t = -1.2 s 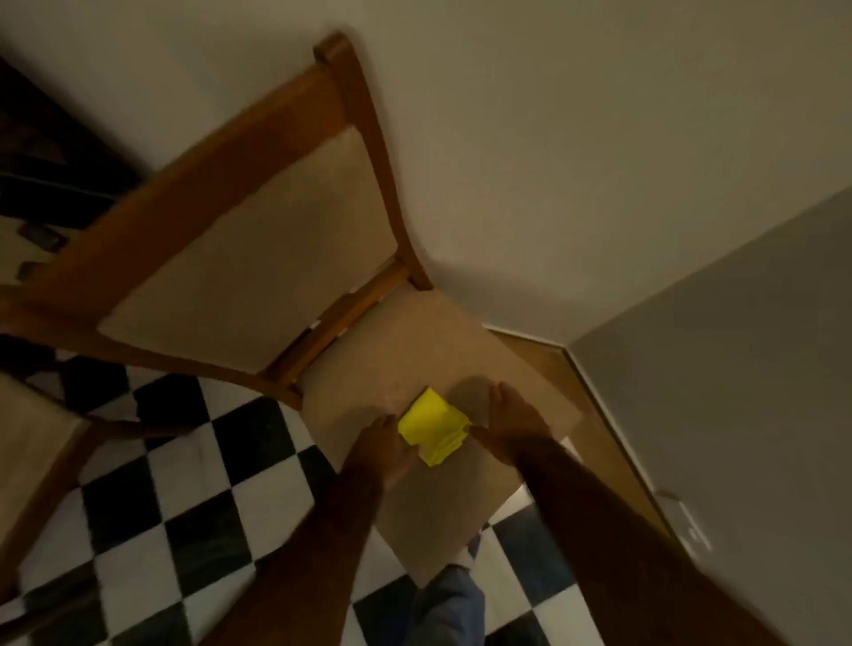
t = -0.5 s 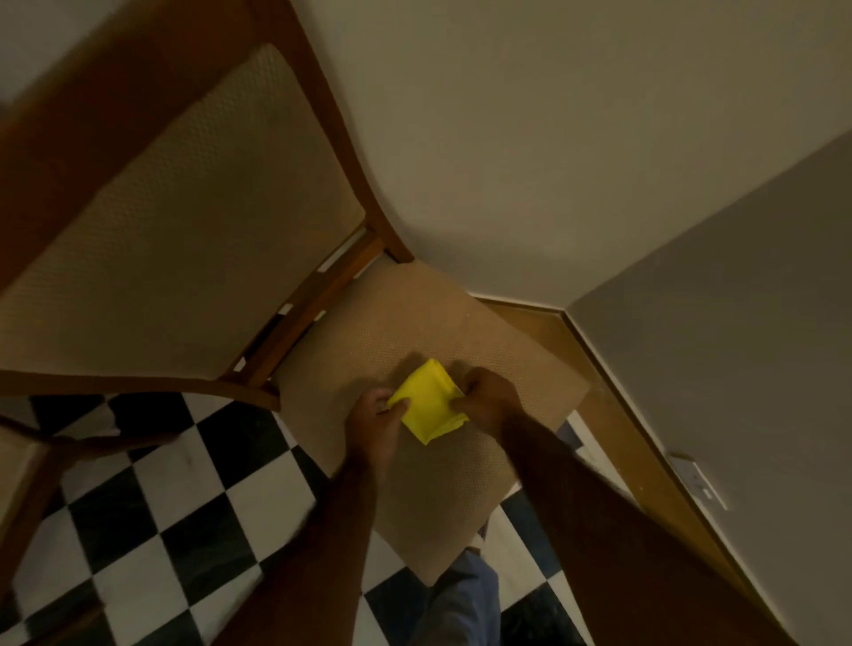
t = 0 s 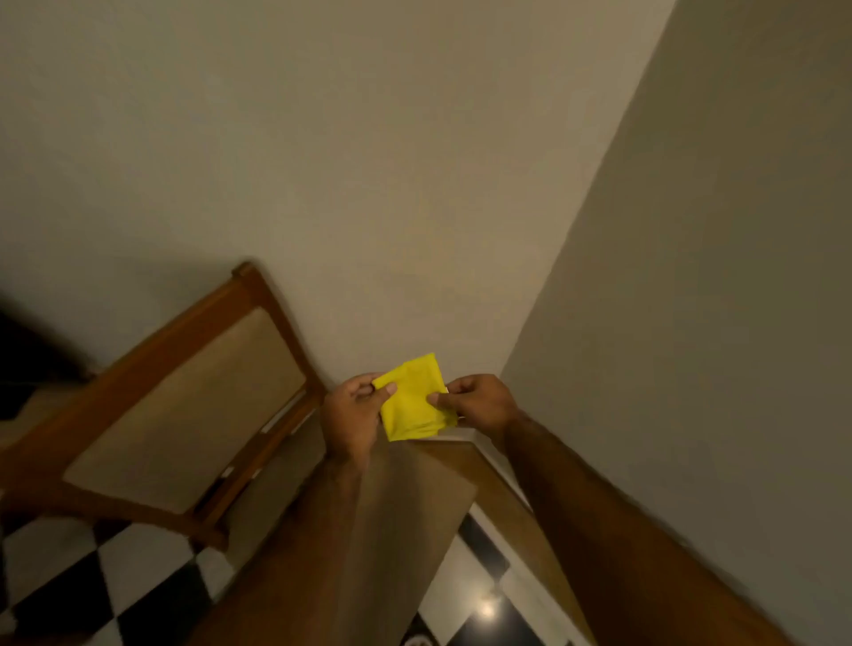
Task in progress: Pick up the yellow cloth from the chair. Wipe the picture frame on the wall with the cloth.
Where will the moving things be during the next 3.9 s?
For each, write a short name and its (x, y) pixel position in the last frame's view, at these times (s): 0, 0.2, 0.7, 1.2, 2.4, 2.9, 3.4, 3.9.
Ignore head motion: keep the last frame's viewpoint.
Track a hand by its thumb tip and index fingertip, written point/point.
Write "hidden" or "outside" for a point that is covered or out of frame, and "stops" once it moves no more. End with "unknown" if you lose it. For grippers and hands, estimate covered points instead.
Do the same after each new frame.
folded yellow cloth: (414, 397) (487, 322) outside hidden hidden hidden hidden hidden
left hand: (394, 387)/(383, 383) (460, 304)/(449, 294) outside unknown
right hand: (429, 401)/(441, 409) (510, 338)/(519, 343) outside unknown

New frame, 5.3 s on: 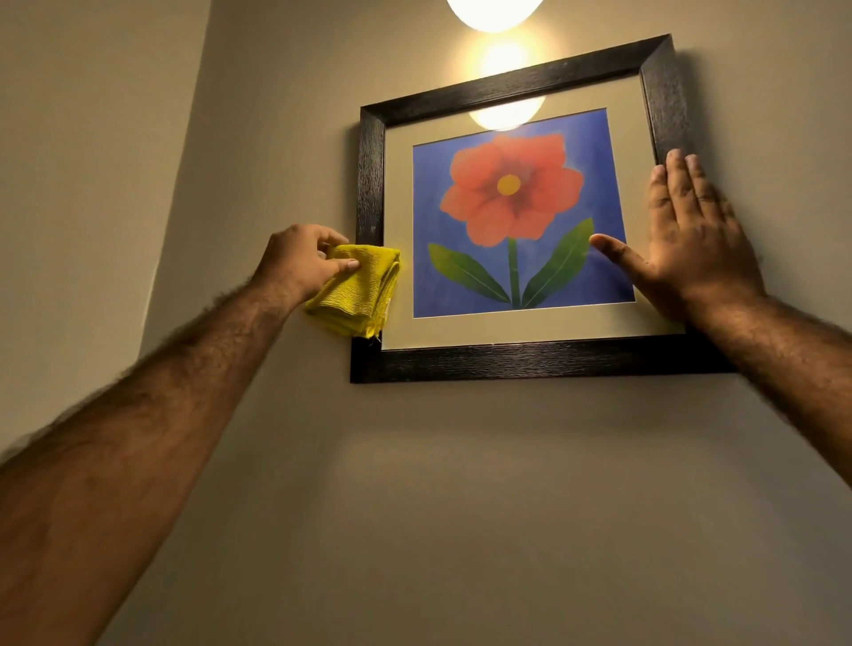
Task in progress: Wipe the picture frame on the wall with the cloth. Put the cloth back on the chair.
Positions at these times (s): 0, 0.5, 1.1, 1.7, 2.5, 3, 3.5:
folded yellow cloth: (357, 289) (363, 288) (296, 329) outside hidden hidden hidden
left hand: (357, 263)/(341, 242) (356, 260)/(336, 252) (278, 302)/(262, 292) outside unknown
right hand: (599, 235)/(670, 163) (607, 232)/(673, 166) (312, 344)/(340, 332) (76, 605)/(87, 607) unknown

